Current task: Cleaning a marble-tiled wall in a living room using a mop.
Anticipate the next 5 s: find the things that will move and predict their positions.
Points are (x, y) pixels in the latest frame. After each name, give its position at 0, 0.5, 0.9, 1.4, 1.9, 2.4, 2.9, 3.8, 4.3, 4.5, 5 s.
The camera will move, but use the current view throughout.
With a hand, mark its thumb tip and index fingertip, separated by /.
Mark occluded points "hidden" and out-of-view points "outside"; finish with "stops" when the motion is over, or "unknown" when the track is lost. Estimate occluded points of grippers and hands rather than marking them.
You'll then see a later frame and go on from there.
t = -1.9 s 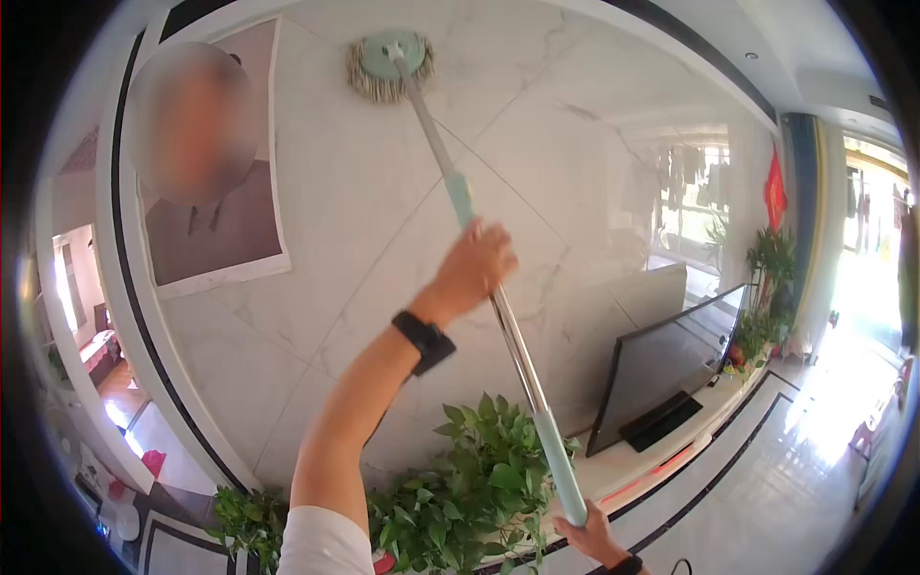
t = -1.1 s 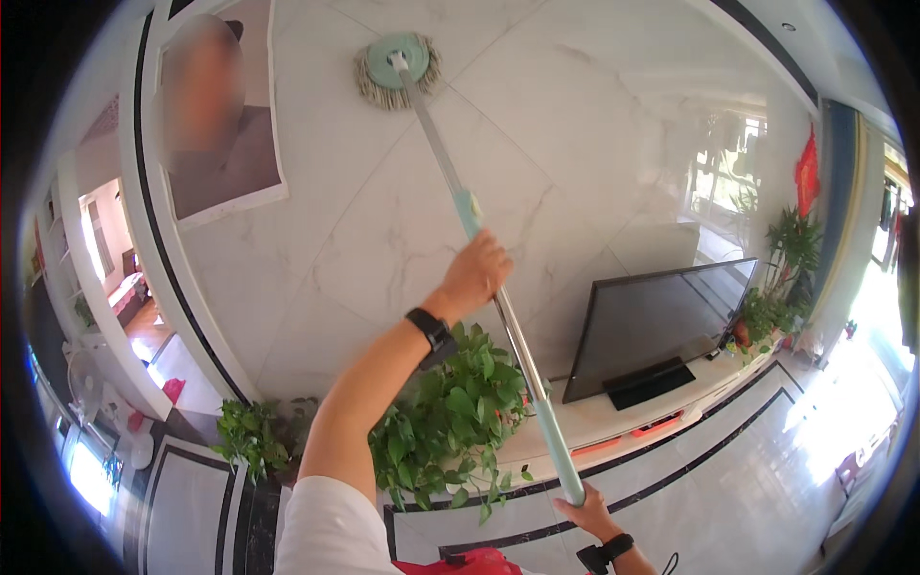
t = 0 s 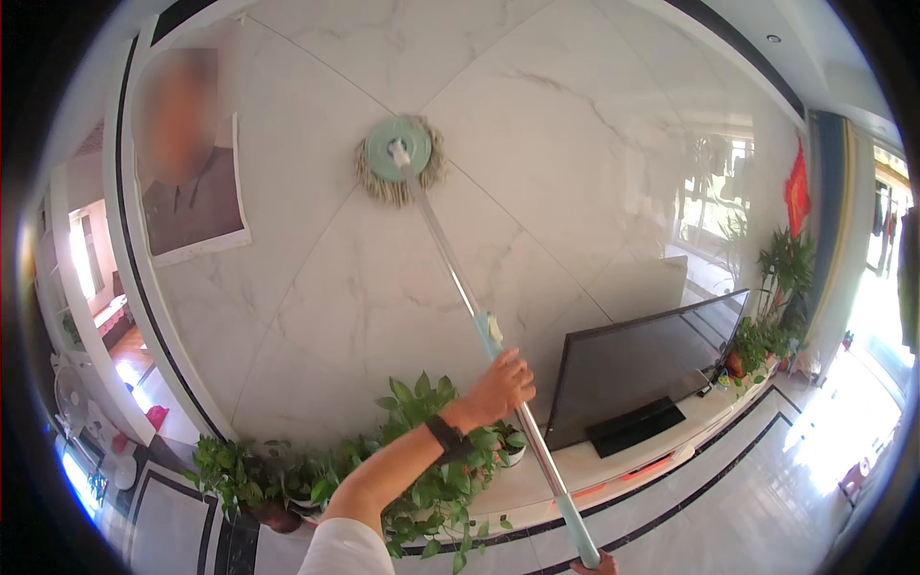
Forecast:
mint-green spin mop with metal handle: (483, 325) (466, 112) (473, 119) (519, 324) (537, 427) (562, 274) (572, 154) (590, 365) (612, 383) (623, 303) (652, 167)
left hand: (521, 394)/(523, 394) (494, 171)/(501, 167) (497, 171)/(504, 169) (558, 392)/(567, 381) (585, 490)/(586, 488) (597, 334)/(597, 334) (555, 121)/(558, 121) (631, 418)/(632, 416) (656, 441)/(659, 435) (658, 363)/(657, 359) (621, 134)/(631, 129)
right hand: (574, 562)/(586, 553) (537, 453)/(556, 449) (544, 457)/(561, 452) (588, 563)/(596, 556) outside (629, 538)/(638, 535) (625, 427)/(633, 425) outside outside (672, 557)/(683, 541) (693, 412)/(702, 401)

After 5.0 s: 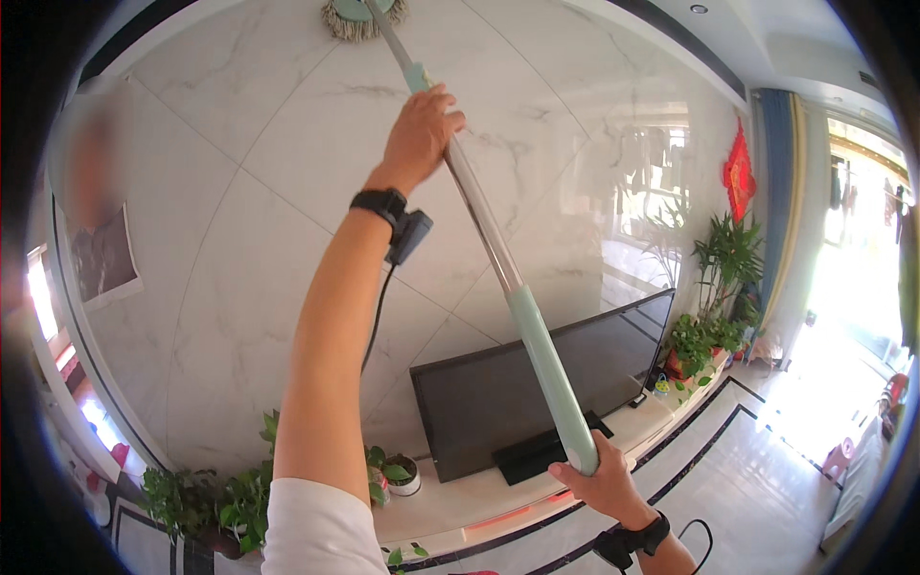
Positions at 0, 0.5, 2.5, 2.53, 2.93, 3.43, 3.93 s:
mint-green spin mop with metal handle: (461, 167) (461, 198) (528, 234) (532, 249) (569, 362) (588, 345) (589, 152)
left hand: (445, 132)/(455, 123) (491, 254)/(494, 248) (564, 291)/(572, 285) (570, 305)/(577, 299) (620, 405)/(625, 396) (637, 392)/(639, 389) (614, 199)/(615, 199)
right hand: (551, 469)/(574, 450) (554, 507)/(572, 493) (615, 510)/(624, 498) (618, 517)/(628, 506) (669, 561)/(675, 548) (686, 552)/(697, 533) (675, 429)/(683, 415)

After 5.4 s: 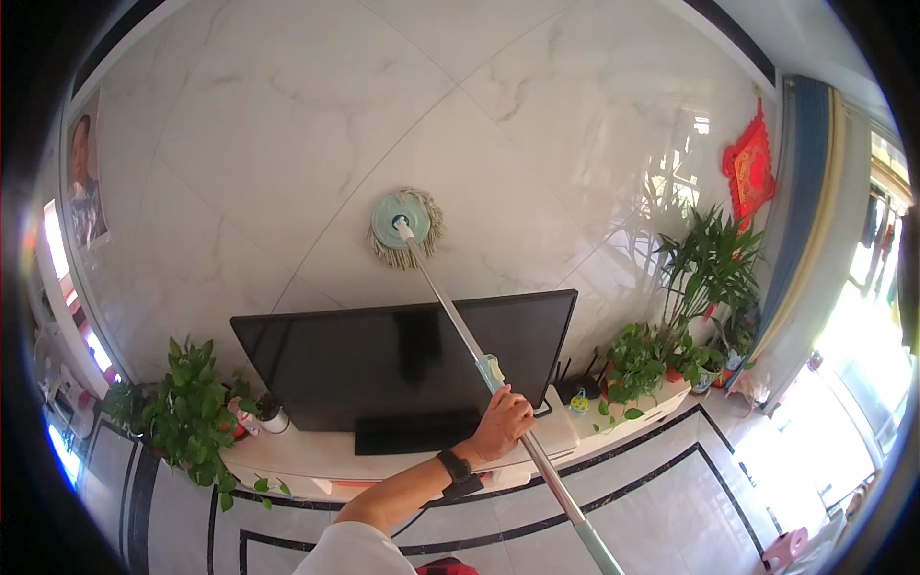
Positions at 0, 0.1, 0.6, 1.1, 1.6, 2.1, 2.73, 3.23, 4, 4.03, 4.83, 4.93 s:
mint-green spin mop with metal handle: (487, 369) (493, 355) (475, 195) (462, 99) (492, 124) (522, 317) (547, 244) (556, 119) (561, 243) (563, 254) (595, 285) (597, 236)
left hand: (521, 432)/(529, 426) (524, 419)/(534, 414) (499, 256)/(503, 255) (455, 90)/(461, 88) (514, 182)/(521, 179) (566, 371)/(568, 368) (579, 301)/(579, 299) (551, 106)/(557, 108) (597, 286)/(606, 281) (603, 302)/(611, 298) (635, 335)/(640, 330) (631, 287)/(635, 283)
right hand: outside outside/(621, 574) (551, 495)/(571, 478) (536, 379)/(560, 369) (566, 442)/(583, 427) (618, 542)/(634, 523) (609, 502)/(622, 489) (610, 375)/(625, 365) (646, 474)/(653, 461) (651, 482)/(657, 469) (668, 503)/(675, 497) (666, 469)/(673, 462)

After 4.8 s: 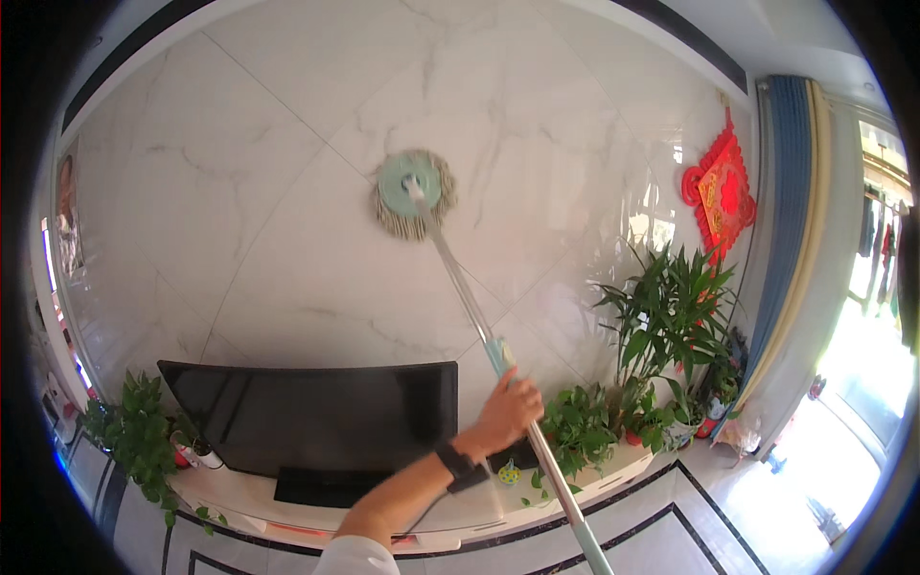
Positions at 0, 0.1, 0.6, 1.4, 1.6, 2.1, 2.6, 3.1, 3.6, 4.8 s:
mint-green spin mop with metal handle: (496, 354) (486, 298) (465, 153) (515, 385) (524, 428) (533, 318) (516, 166) (511, 215) (540, 439) (574, 161)
left hand: (530, 417)/(536, 412) (519, 362)/(524, 356) (457, 128)/(458, 130) (539, 444)/(546, 440) (550, 483)/(553, 479) (557, 382)/(557, 380) (510, 146)/(514, 147) (538, 280)/(534, 276) (564, 494)/(567, 492) (591, 214)/(594, 211)
right hand: outside (579, 564)/(595, 555) (549, 448)/(574, 423) outside outside outside (562, 456)/(581, 451) (564, 529)/(584, 519) outside (601, 468)/(614, 460)

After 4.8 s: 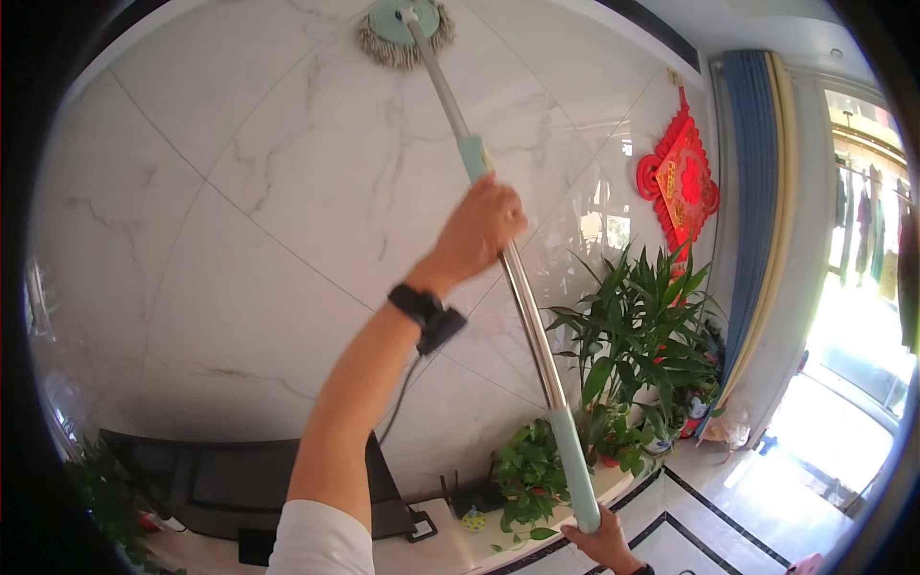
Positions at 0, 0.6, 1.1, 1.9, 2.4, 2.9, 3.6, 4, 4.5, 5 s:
mint-green spin mop with metal handle: (479, 167) (495, 251) (546, 437) (563, 204) (592, 204) (583, 341) (629, 204) (661, 183) (639, 217) (668, 322)
left hand: (507, 235)/(511, 230) (535, 319)/(535, 316) (599, 483)/(602, 478) (597, 263)/(599, 260) (583, 185)/(590, 186) (641, 386)/(642, 383) (650, 255)/(651, 257) (638, 168)/(646, 170) (669, 263)/(675, 260) (712, 345)/(716, 338)
right hand: (564, 530)/(578, 516) (592, 547)/(600, 534) outside (643, 501)/(649, 493) (649, 448)/(655, 436) (676, 554)/(681, 542) (701, 465)/(702, 453) (716, 382)/(709, 384) (721, 439)/(720, 425) (789, 440)/(789, 427)

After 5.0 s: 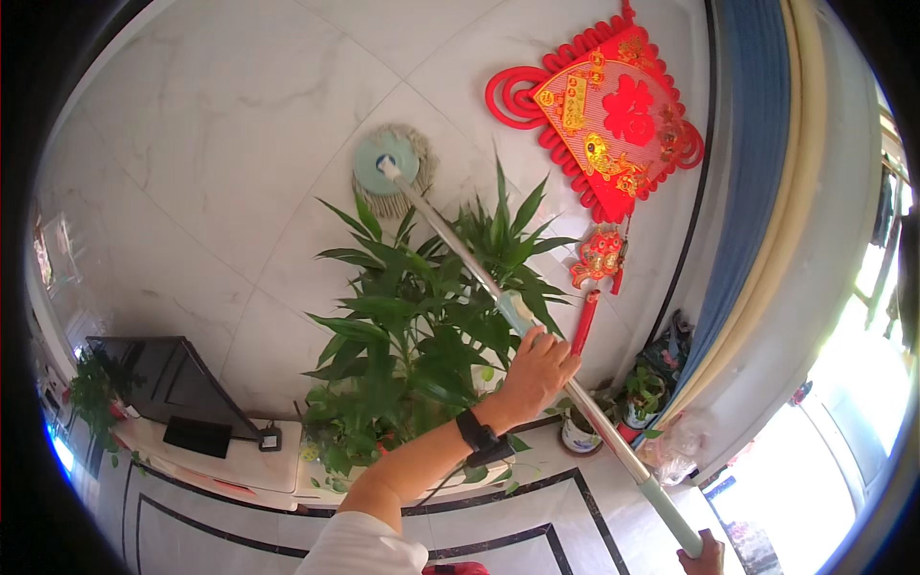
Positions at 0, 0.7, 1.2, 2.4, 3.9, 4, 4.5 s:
mint-green spin mop with metal handle: (515, 310) (522, 137) (555, 111) (573, 281) (595, 184) (594, 188) (593, 253)
left hand: (558, 370)/(570, 361) (546, 202)/(558, 199) (548, 97)/(555, 98) (624, 323)/(634, 314) (628, 241)/(637, 238) (628, 244)/(637, 241) (633, 300)/(645, 290)
right hand: (677, 551)/(693, 531) (612, 467)/(631, 445) (616, 387)/(631, 375) (723, 457)/(730, 445) (659, 449)/(665, 431) (663, 451)/(669, 432) (705, 462)/(711, 445)

